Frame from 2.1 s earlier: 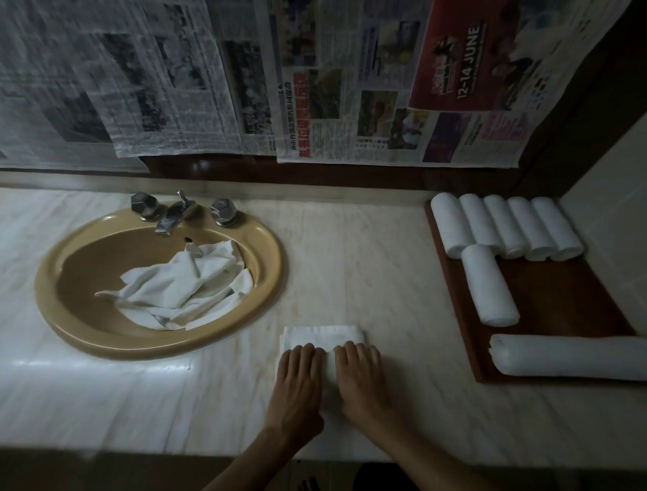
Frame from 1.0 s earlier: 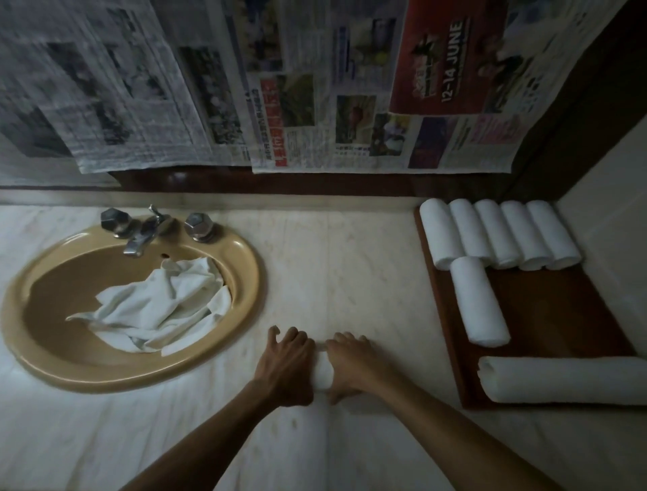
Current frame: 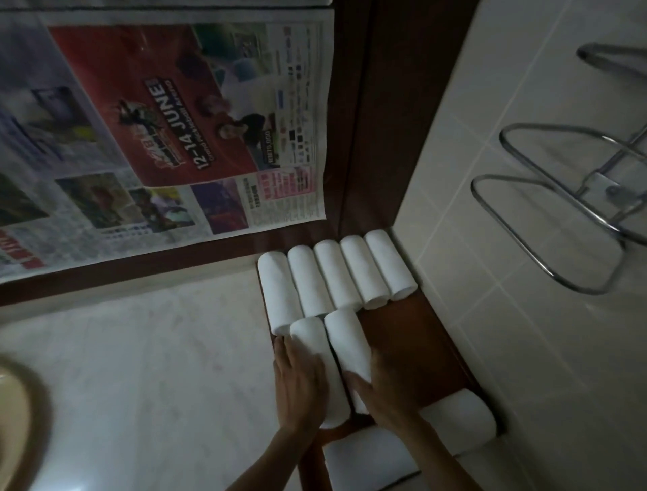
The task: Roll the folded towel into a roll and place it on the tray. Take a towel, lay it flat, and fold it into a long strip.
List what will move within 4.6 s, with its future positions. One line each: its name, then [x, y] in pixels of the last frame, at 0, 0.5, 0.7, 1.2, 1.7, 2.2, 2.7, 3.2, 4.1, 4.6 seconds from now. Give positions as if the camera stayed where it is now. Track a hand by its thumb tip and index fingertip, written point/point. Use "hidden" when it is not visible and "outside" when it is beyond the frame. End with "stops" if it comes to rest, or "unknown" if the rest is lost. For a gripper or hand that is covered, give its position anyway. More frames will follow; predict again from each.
white hand towel: outside outside outside outside outside outside outside [111, 472] [170, 456] [172, 468]
left hand: [318, 356]/[292, 338] [324, 351]/[294, 326] [323, 351]/[295, 326] [285, 346]/[291, 335] outside outside outside outside outside outside
right hand: [339, 369]/[363, 344] [345, 351]/[350, 315] [338, 350]/[347, 314] [304, 349]/[306, 329] outside outside outside [178, 463]/[193, 462] outside/[209, 441] [213, 489]/[213, 416]

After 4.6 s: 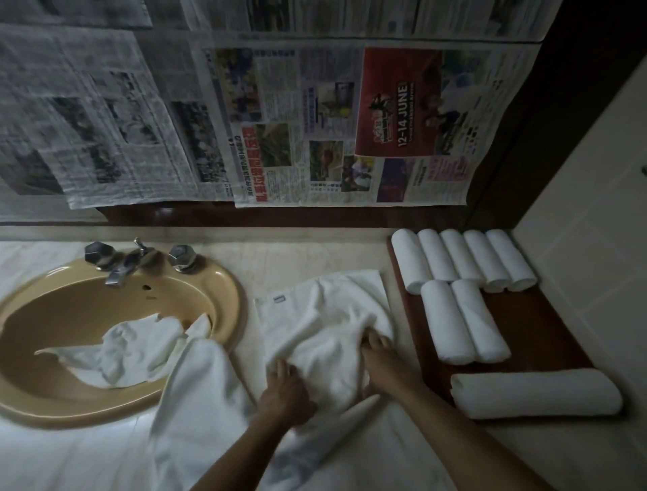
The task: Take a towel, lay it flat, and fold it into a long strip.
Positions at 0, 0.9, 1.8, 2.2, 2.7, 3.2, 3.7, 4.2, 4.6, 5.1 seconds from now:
white hand towel: [293, 385] [315, 383] [322, 386] [327, 377] [326, 366] [324, 339] [328, 349] [328, 353] [332, 348] [337, 353]
left hand: [314, 398]/[290, 366] [310, 405]/[298, 376] [313, 388]/[299, 368] [303, 409]/[294, 373] [314, 377]/[309, 361] [307, 306]/[302, 285] [311, 303]/[305, 278] [311, 303]/[305, 278] [320, 268]/[317, 253] [318, 269]/[314, 253]
right hand: [362, 380]/[363, 331] [338, 409]/[361, 383] [376, 424]/[383, 413] [341, 437]/[350, 403] [340, 386]/[340, 370] [336, 297]/[340, 282] [337, 293]/[344, 275] [337, 294]/[343, 275] [333, 271]/[335, 258] [341, 262]/[347, 248]

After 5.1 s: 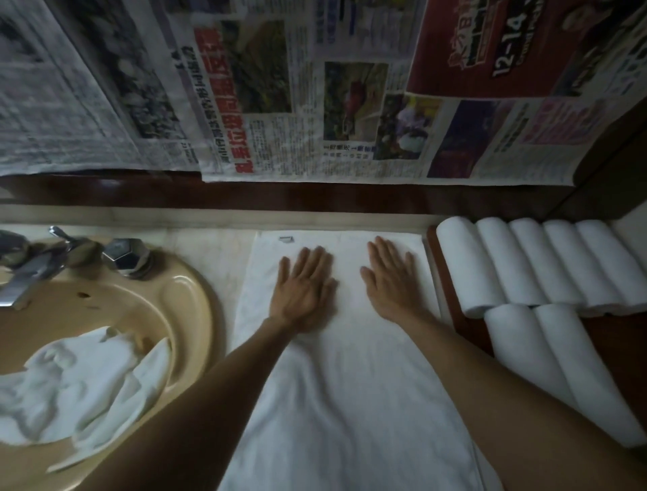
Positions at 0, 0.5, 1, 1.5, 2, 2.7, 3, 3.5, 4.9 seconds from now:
white hand towel: [349, 364] [344, 388] [347, 374] [315, 386] [307, 388] [298, 353] [295, 347] [293, 352] [297, 460]
left hand: [331, 277]/[325, 249] [291, 322]/[267, 291] [286, 323]/[265, 288] [349, 348]/[330, 384] [286, 357]/[284, 391] [252, 306]/[253, 311] [232, 299]/[239, 304] [241, 302]/[245, 327] [329, 394]/[329, 361]
right hand: [364, 265]/[371, 241] [393, 289]/[406, 268] [395, 272]/[420, 252] [297, 261]/[305, 256] [296, 228]/[301, 226] [309, 243]/[307, 234] [311, 232]/[315, 227] [315, 253]/[316, 228] outside

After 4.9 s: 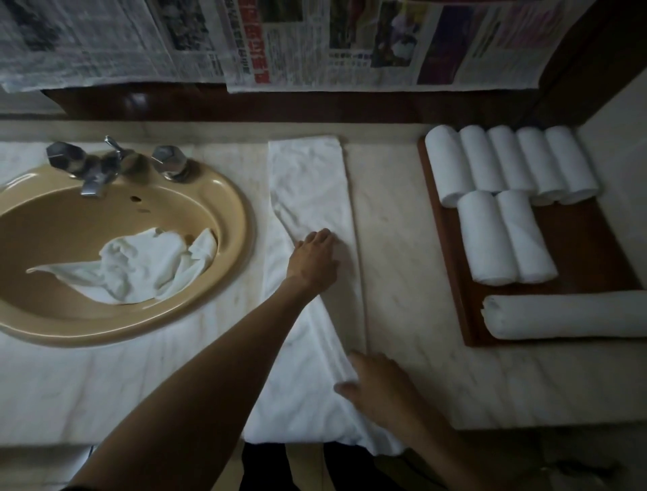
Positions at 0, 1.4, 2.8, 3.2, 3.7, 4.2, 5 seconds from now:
white hand towel: [315, 294] [310, 299] [311, 258] [310, 248] [308, 256] [308, 287] [309, 288]
left hand: [336, 258]/[336, 238] [258, 392]/[264, 409] [293, 230]/[280, 218] [333, 195]/[329, 172] [286, 185]/[273, 167] [291, 292]/[283, 266] [295, 312]/[292, 285]
right hand: [334, 375]/[344, 351] [272, 314]/[267, 320] [341, 266]/[345, 239] [342, 266]/[347, 240] [344, 263]/[347, 237] [346, 266]/[353, 244] [331, 314]/[339, 284]

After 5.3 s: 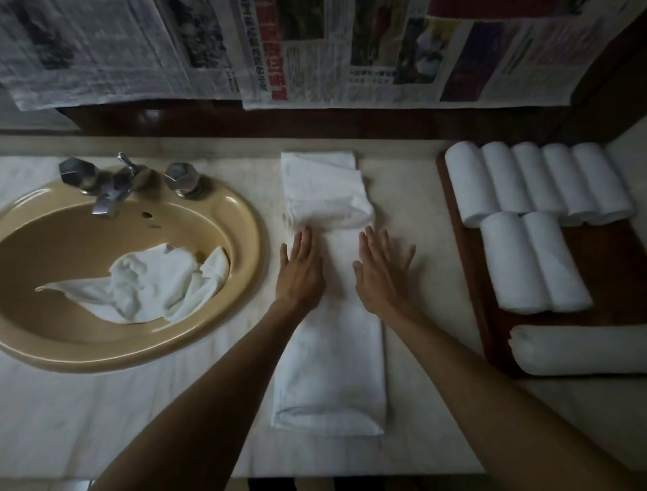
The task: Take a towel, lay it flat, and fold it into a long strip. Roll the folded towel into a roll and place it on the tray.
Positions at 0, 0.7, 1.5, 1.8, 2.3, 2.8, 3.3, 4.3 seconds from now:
left hand: [313, 256]/[307, 229] [273, 383]/[275, 371] [266, 423]/[266, 409] [364, 359]/[358, 325] [370, 305]/[364, 277] [329, 278]/[317, 248] [326, 427]/[323, 418] [291, 424]/[290, 424]
right hand: [357, 262]/[364, 240] [337, 389]/[335, 374] [327, 415]/[323, 405] [365, 388]/[374, 342] [368, 353]/[373, 317] [368, 348]/[377, 313] [358, 382]/[352, 369] [387, 428]/[385, 428]

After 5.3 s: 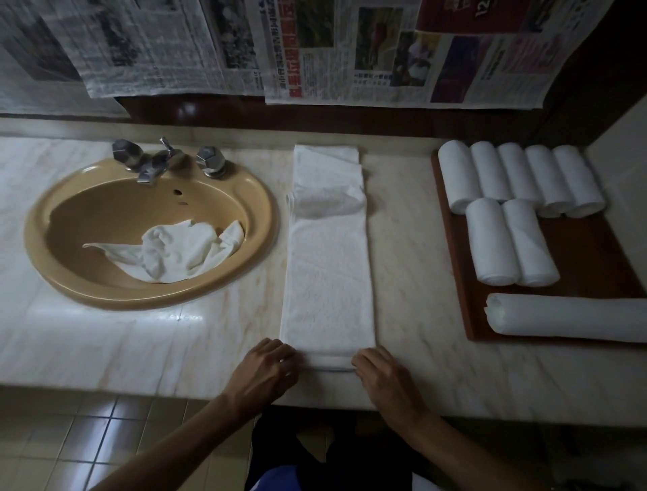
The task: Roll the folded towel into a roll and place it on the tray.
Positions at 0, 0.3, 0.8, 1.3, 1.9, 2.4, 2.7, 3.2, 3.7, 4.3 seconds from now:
left hand: [296, 370]/[296, 372] [297, 367]/[302, 356] [294, 350]/[295, 352] [297, 377]/[304, 372] [288, 376]/[306, 372] [296, 371]/[312, 363] [309, 360]/[311, 356] [301, 379]/[314, 372] [308, 370]/[323, 365] [323, 362]/[331, 356]
right hand: [359, 379]/[356, 374] [365, 374]/[355, 367] [375, 360]/[364, 350] [358, 369]/[353, 368] [369, 378]/[357, 369] [354, 361]/[346, 363] [353, 355]/[347, 346] [364, 367]/[349, 365] [346, 361]/[342, 365] [353, 371]/[343, 350]

